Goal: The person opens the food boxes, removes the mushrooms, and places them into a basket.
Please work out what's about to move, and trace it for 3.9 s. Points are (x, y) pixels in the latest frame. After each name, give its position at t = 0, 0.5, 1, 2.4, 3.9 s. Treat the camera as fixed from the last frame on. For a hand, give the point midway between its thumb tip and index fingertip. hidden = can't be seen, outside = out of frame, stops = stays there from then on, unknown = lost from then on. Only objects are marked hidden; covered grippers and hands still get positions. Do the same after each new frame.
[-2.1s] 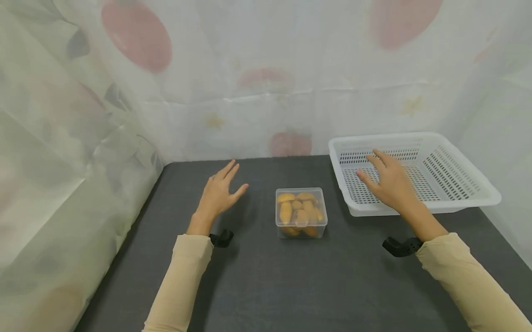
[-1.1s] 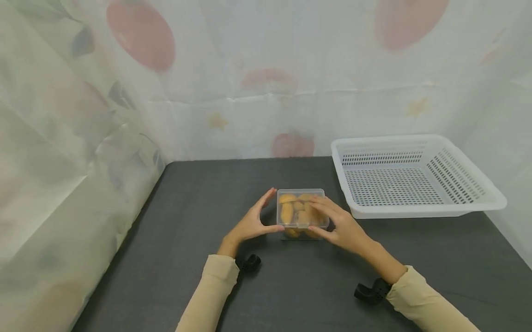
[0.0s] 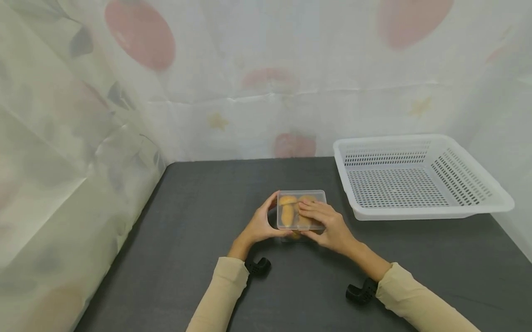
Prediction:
right hand: (294, 222) (294, 223) (294, 219) (322, 188) (315, 165)

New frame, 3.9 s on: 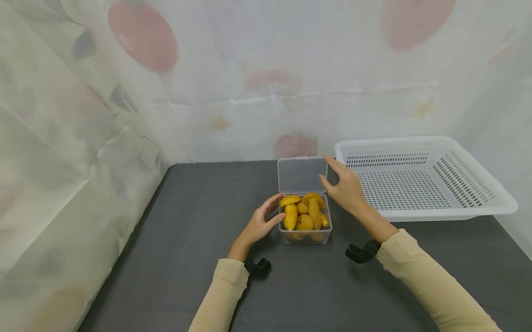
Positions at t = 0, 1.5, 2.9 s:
right hand: (317, 166) (318, 174) (311, 195)

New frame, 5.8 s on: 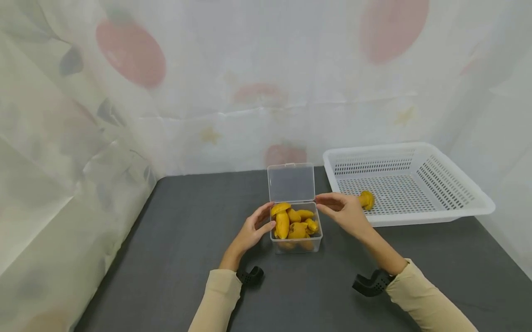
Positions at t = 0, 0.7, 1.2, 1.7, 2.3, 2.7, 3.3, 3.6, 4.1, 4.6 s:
yellow mushroom with flat cap and plump stem: (282, 221) (282, 221) (282, 221) (282, 220) (296, 207) (327, 194) (362, 195) (366, 196) (372, 210) (372, 210)
right hand: (312, 204) (285, 205) (279, 204) (278, 206) (298, 195) (331, 184) (368, 183) (369, 185) (354, 188) (328, 199)

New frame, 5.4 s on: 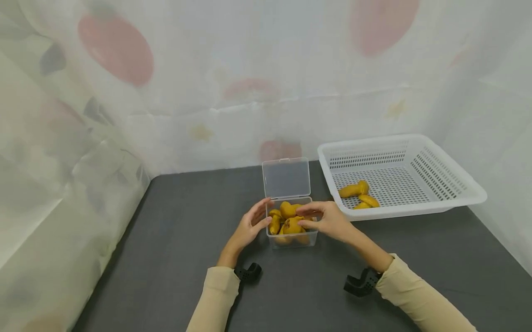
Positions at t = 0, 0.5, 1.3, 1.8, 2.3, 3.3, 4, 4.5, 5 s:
yellow mushroom with wide dark-spotted cap: (293, 227) (293, 227) (292, 227) (292, 225) (292, 221) (306, 209) (333, 191) (350, 184) (351, 192)
right hand: (292, 219) (286, 224) (286, 225) (286, 221) (288, 215) (306, 198) (335, 182) (353, 174) (353, 182)

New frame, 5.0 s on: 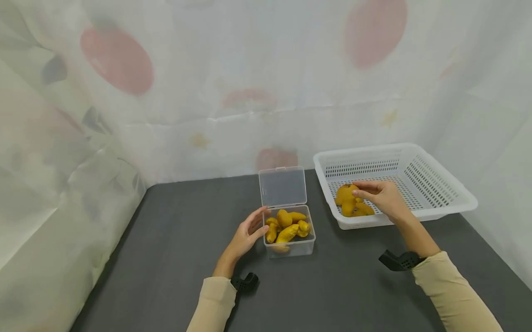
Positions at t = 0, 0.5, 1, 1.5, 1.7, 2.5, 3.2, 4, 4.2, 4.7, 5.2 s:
right hand: (348, 189) (345, 191) (331, 197) (318, 201) (311, 203) (280, 216) (280, 217) (280, 216) (280, 215) (281, 213) (284, 209)

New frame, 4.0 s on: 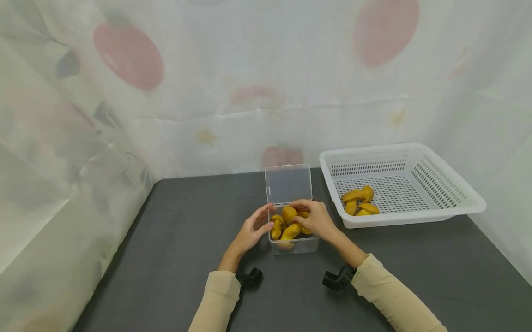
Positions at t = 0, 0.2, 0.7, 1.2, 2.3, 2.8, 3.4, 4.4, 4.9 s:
yellow mushroom with round cap: (293, 215) (292, 214) (294, 211) (296, 210) (327, 193) (344, 188) (363, 186) (387, 191) (386, 200)
right hand: (285, 213) (285, 213) (287, 210) (290, 206) (325, 188) (344, 183) (362, 180) (388, 186) (377, 189)

